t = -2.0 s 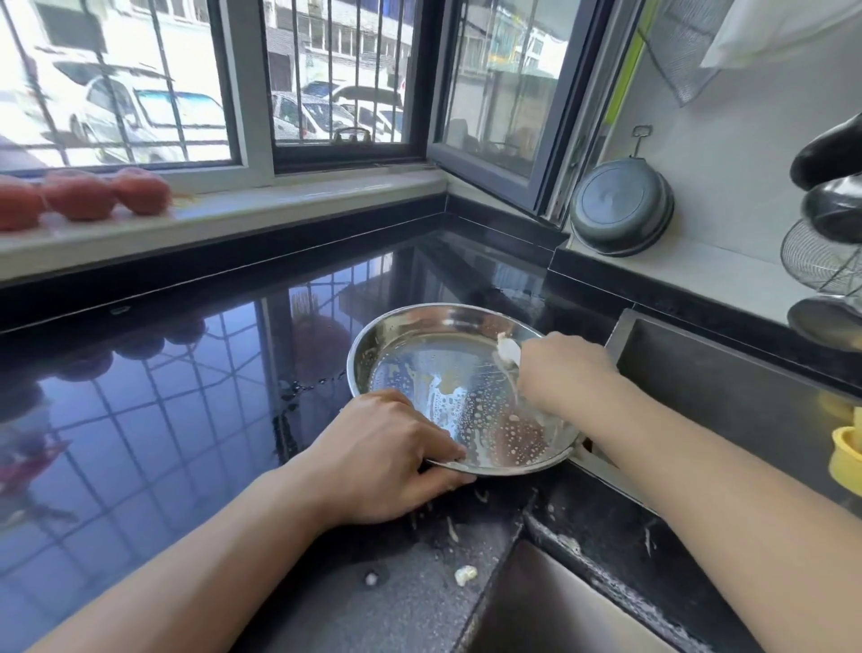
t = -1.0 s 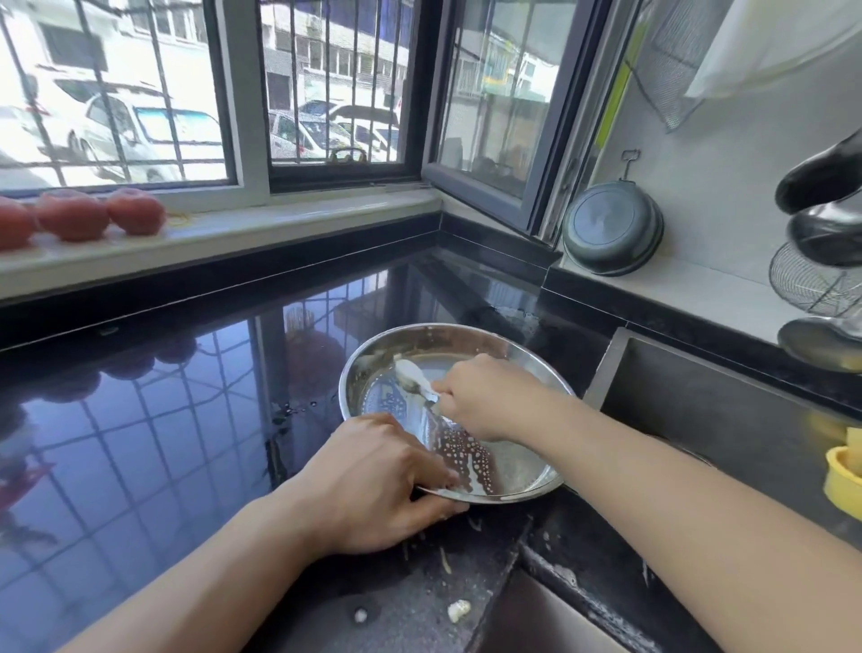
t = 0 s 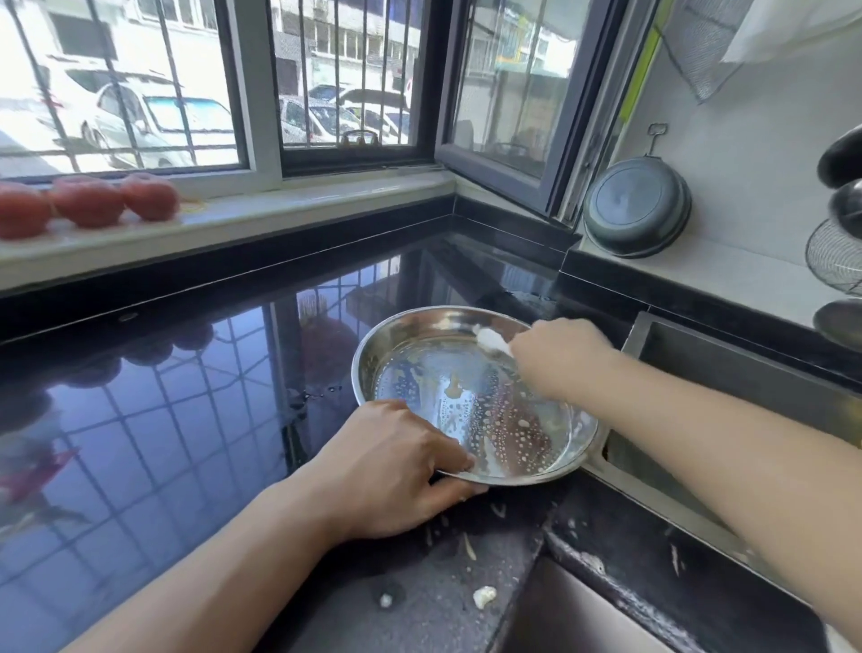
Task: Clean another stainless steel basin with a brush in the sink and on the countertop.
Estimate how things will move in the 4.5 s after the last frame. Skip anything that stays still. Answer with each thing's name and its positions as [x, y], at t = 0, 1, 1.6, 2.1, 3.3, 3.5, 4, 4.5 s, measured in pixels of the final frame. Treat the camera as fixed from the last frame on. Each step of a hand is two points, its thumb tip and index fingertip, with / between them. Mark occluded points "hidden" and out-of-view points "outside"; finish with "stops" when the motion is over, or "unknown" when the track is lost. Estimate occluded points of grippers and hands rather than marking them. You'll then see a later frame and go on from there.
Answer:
round stainless steel basin: [477, 394] [475, 394] [482, 393] [466, 399] [481, 319] [466, 319] [461, 327] [499, 324]
small white dish brush: [497, 343] [565, 370] [588, 434] [591, 418] [537, 368] [483, 446] [524, 408] [504, 464]
left hand: [481, 476]/[456, 461] [498, 479]/[466, 458] [370, 392]/[361, 397] [345, 396]/[349, 403] [400, 342]/[447, 256] [374, 351]/[400, 250] [368, 324]/[399, 230] [409, 397]/[403, 273]
right hand: [539, 352]/[524, 354] [600, 330]/[592, 334] [669, 425]/[655, 439] [648, 427]/[614, 436] [595, 381]/[577, 382] [532, 468]/[510, 466] [581, 426]/[558, 422] [552, 476]/[535, 471]

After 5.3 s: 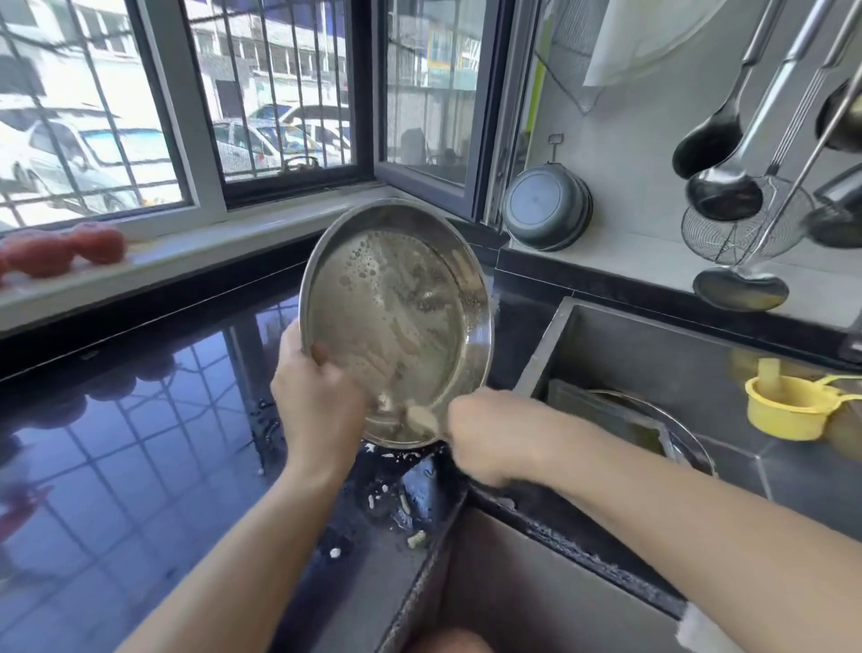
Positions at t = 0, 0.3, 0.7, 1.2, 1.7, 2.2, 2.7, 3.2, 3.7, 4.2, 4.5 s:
round stainless steel basin: [397, 323] [394, 324] [400, 322] [395, 323] [393, 324] [404, 325] [414, 318] [408, 338] [406, 327] stops
small white dish brush: [430, 421] [451, 408] [431, 421] [418, 431] [466, 420] [445, 417] [436, 419] [441, 441] [421, 431] [461, 414] [418, 440]
left hand: [320, 371]/[333, 329] [325, 379]/[321, 317] [332, 348]/[333, 328] [306, 333]/[331, 319] [305, 345]/[300, 299] [339, 338]/[327, 283] [341, 361]/[357, 363] [324, 329]/[332, 320] [319, 372]/[340, 350] [320, 368]/[315, 303] [328, 379]/[314, 303]
right hand: [475, 435]/[471, 444] [490, 410]/[465, 411] [475, 433]/[472, 426] [461, 455]/[462, 474] [499, 426]/[486, 427] [493, 431]/[486, 435] [467, 430]/[464, 432] [490, 441]/[488, 454] [470, 432]/[474, 444] [500, 427]/[497, 429] [472, 448]/[484, 463]

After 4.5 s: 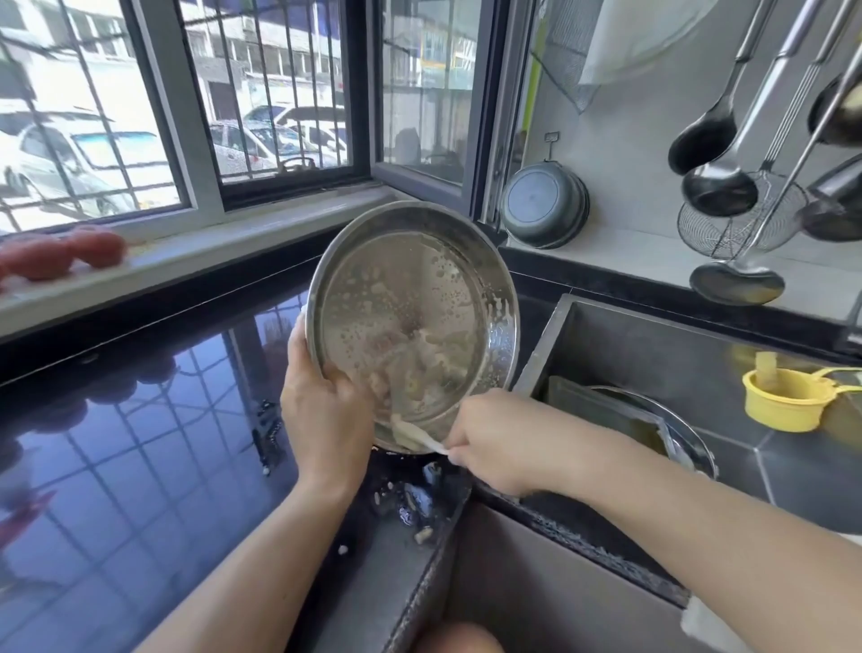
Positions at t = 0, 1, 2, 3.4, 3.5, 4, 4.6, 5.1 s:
small white dish brush: [423, 436] [484, 398] [457, 423] [429, 434] [405, 439] [413, 438] [457, 433] [450, 425]
left hand: [332, 378]/[317, 303] [321, 369]/[347, 335] [329, 376]/[347, 367] [314, 352]/[342, 328] [313, 365]/[321, 293] [316, 352]/[310, 292] [309, 334]/[312, 348] [306, 366]/[326, 370]
right hand: [476, 443]/[489, 458] [528, 411]/[518, 411] [488, 425]/[474, 425] [482, 440]/[480, 448] [452, 456]/[462, 475] [459, 457]/[466, 472] [510, 434]/[508, 440] [498, 427]/[483, 424]

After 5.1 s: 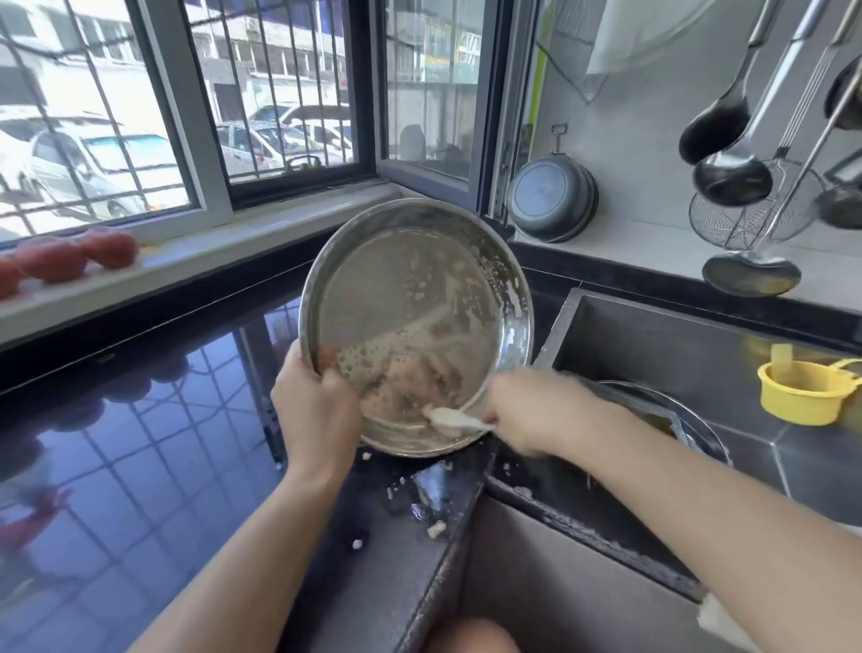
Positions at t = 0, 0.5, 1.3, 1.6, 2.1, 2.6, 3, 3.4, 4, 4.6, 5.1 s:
small white dish brush: [461, 420] [465, 415] [414, 436] [497, 426] [480, 429] [435, 434] [479, 410] [475, 421] [484, 413] [507, 395] [458, 438]
left hand: [317, 363]/[337, 367] [322, 342]/[335, 370] [329, 340]/[347, 320] [339, 353]/[362, 352] [314, 338]/[334, 325] [328, 373]/[346, 355] [323, 361]/[351, 336] [320, 372]/[340, 350] [330, 376]/[351, 355] [332, 354]/[343, 358] [331, 364]/[343, 354]
right hand: [509, 422]/[493, 419] [516, 410]/[494, 419] [449, 455]/[468, 481] [531, 446]/[523, 445] [530, 442]/[517, 444] [474, 445]/[470, 451] [531, 391]/[521, 406] [537, 411]/[533, 423] [523, 423]/[498, 417] [554, 407]/[532, 403] [503, 452]/[502, 460]

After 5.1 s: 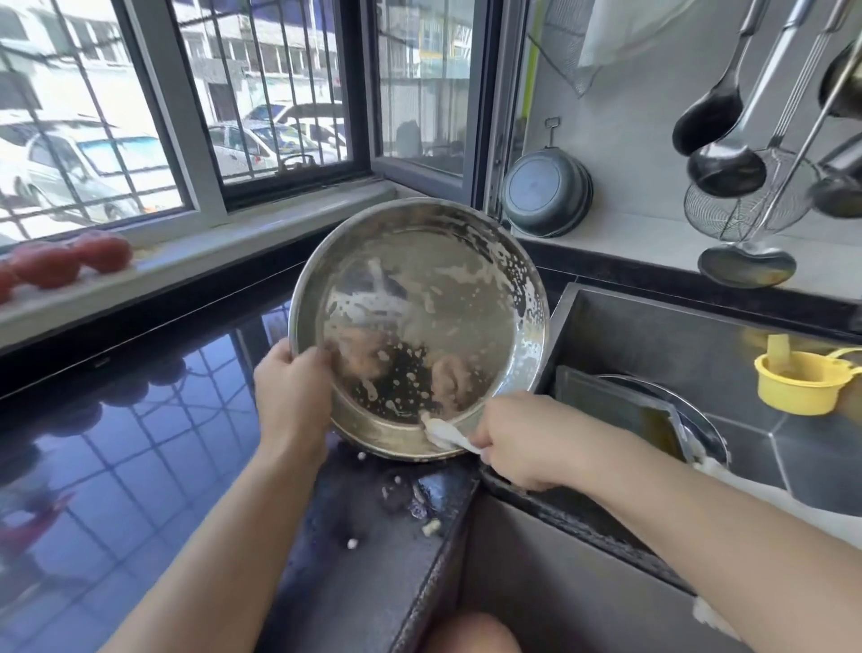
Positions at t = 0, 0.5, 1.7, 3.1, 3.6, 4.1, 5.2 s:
round stainless steel basin: [419, 329] [423, 330] [399, 317] [394, 324] [400, 324] [402, 325] [422, 364]
small white dish brush: [453, 435] [406, 420] [400, 425] [471, 419] [497, 394] [509, 317] [398, 427]
left hand: [324, 364]/[336, 353] [325, 350]/[350, 325] [304, 337]/[328, 348] [290, 339]/[314, 359] [305, 359]/[332, 338] [321, 364]/[343, 305] [320, 339]/[347, 349]
right hand: [498, 448]/[497, 456] [458, 418]/[424, 413] [451, 434]/[437, 443] [508, 442]/[496, 436] [545, 415]/[520, 406] [551, 324]/[532, 312] [455, 423]/[436, 425]

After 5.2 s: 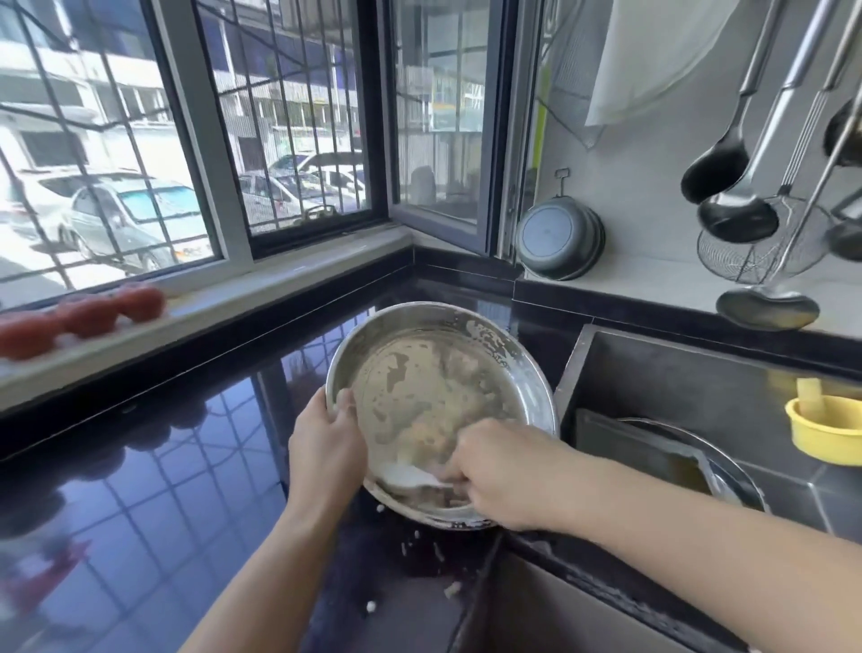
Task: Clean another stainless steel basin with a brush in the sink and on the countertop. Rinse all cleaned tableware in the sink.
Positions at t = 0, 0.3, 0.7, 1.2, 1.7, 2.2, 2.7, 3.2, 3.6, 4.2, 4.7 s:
round stainless steel basin: [442, 413] [517, 396] [655, 405] [670, 415] [659, 470] [654, 478] [671, 479] [681, 481] [682, 482] [689, 485] [689, 485]
small white dish brush: [418, 478] [517, 330] [605, 393] [747, 422] [768, 415] [756, 430] [767, 431] [839, 368] [857, 344] [794, 385] [775, 400]
left hand: [343, 388]/[369, 398] [417, 327]/[438, 348] [566, 327]/[594, 341] [604, 377]/[611, 381] [606, 429]/[612, 427] [583, 443]/[584, 447] [625, 438]/[617, 417] [628, 411]/[638, 410] [625, 411]/[632, 415] [693, 411]/[698, 417] [678, 410]/[670, 411]
right hand: [475, 475]/[456, 475] [563, 354]/[525, 346] [667, 413]/[631, 415] [788, 435]/[760, 432] [793, 441]/[778, 437] [784, 456]/[763, 445] [798, 475]/[763, 455] outside outside [807, 402]/[814, 430] [793, 417]/[791, 437]

